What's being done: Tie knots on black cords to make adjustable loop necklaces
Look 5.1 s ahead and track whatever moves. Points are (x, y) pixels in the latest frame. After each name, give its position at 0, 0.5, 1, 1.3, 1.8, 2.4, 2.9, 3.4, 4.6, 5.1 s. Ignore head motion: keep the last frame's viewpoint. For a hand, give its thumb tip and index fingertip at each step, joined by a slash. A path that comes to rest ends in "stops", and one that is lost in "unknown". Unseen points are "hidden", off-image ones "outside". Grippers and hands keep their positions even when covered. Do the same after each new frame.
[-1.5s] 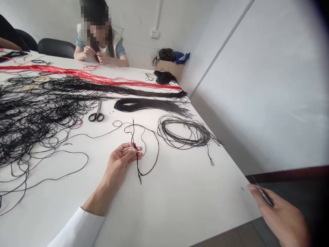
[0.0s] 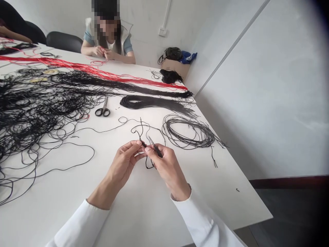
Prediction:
black thread snips: (156, 148) (156, 148) (156, 146) (156, 147) (157, 147) (173, 136) (302, 88) outside hidden outside
black cord necklace with sliding knot: (144, 145) (146, 147) (145, 147) (147, 149) (147, 148) (161, 136) (277, 82) outside hidden outside
long thin black thread: (110, 130) (110, 130) (110, 130) (110, 130) (110, 130) (110, 130) (110, 130) (124, 137) (181, 156) (126, 140)
left hand: (142, 141)/(143, 147) (146, 143)/(147, 149) (147, 143)/(147, 150) (147, 144)/(148, 151) (147, 145)/(147, 150) (141, 145)/(142, 139) (141, 147)/(141, 142) (146, 133)/(144, 138) (217, 153)/(201, 163) unknown
right hand: (146, 147)/(149, 155) (146, 148)/(150, 156) (145, 148)/(151, 156) (145, 149)/(151, 157) (147, 147)/(150, 156) (164, 137)/(164, 146) (271, 88)/(260, 98) outside unknown

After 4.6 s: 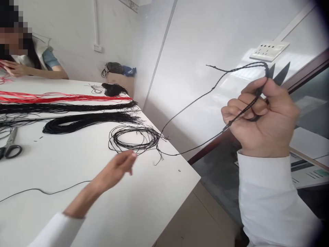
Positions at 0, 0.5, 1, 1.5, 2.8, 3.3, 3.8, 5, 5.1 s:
black thread snips: (271, 81) (220, 104) (166, 110) (155, 126) (195, 162) (84, 163) (96, 142) (99, 144) (99, 144)
black cord necklace with sliding knot: (265, 72) (209, 102) (154, 107) (149, 129) hidden hidden hidden hidden hidden
long thin black thread: (64, 189) (36, 187) (20, 186) stops
right hand: (255, 83)/(261, 85) (212, 103)/(211, 106) (155, 107)/(152, 111) (149, 123)/(148, 125) (187, 147)/(184, 149) (67, 170)/(76, 172) (85, 145)/(92, 140) (64, 120)/(63, 121) (66, 114)/(65, 114)

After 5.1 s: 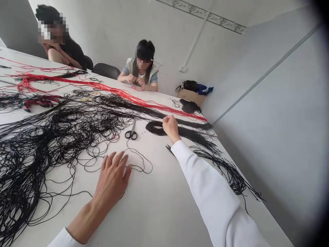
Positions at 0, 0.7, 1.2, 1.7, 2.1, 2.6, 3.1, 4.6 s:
black necklace cord with knotted ends: (163, 121) (237, 55) (168, 162) (168, 169) (170, 198) (185, 215) outside outside
long thin black thread: (140, 161) (140, 161) (140, 161) (140, 161) (140, 161) (140, 161) (140, 161) (119, 153)
left hand: (133, 167)/(132, 158) (151, 181)/(155, 171) (150, 154)/(156, 148) (108, 154)/(110, 150) (83, 159)/(96, 155) (175, 184)/(175, 204) (163, 177)/(168, 186) (160, 185)/(160, 188)
right hand: (165, 120)/(164, 119) (241, 57)/(236, 50) (181, 159)/(173, 157) (227, 170)/(224, 168) (224, 170)/(213, 165) (197, 166)/(187, 161) (171, 176)/(166, 179) (155, 108)/(156, 113)

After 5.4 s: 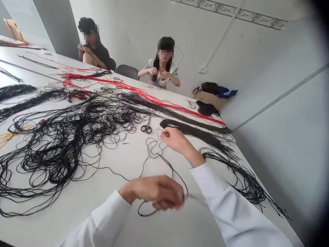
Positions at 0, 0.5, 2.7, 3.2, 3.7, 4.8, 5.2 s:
black necklace cord with knotted ends: (149, 213) (160, 220) (177, 179) (171, 181) (174, 182) (175, 191) (174, 184)
long thin black thread: (153, 148) (145, 151) (163, 154) (157, 150) stops
left hand: (180, 203)/(176, 209) (192, 207)/(186, 216) (184, 154)/(190, 162) (179, 155)/(181, 159) (175, 155)/(176, 160) (170, 154)/(175, 156) (173, 155)/(179, 157)
right hand: (162, 135)/(161, 136) (151, 146)/(151, 150) unknown

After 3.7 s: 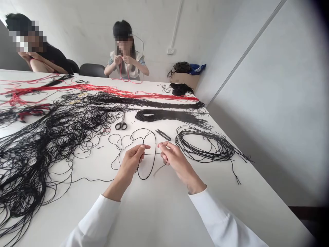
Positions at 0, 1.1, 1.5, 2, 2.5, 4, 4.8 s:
black necklace cord with knotted ends: (150, 170) (153, 177) (150, 171) (154, 174) (157, 173) (156, 175) (160, 173)
left hand: (146, 145)/(150, 148) (142, 145)/(146, 145) (145, 145)/(151, 145) (146, 147)/(152, 147) (138, 153)/(139, 156) (155, 150)/(155, 157) (153, 150)/(152, 154)
right hand: (159, 144)/(157, 149) (159, 165)/(158, 166) (148, 161)/(150, 167) (150, 157)/(151, 164) (152, 160)/(154, 165) (152, 158)/(152, 165) (164, 152)/(162, 154)

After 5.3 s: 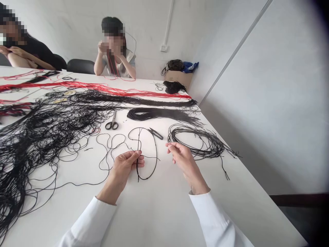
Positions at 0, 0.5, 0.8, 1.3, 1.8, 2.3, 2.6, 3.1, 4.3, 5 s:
right hand: (168, 145)/(165, 147) (131, 152)/(134, 155) (119, 137)/(135, 144) (163, 139)/(166, 144) (143, 145)/(141, 145) (146, 155)/(145, 153) (148, 147)/(147, 148) (146, 146)/(144, 149) (144, 150)/(146, 148) (145, 151)/(142, 151)

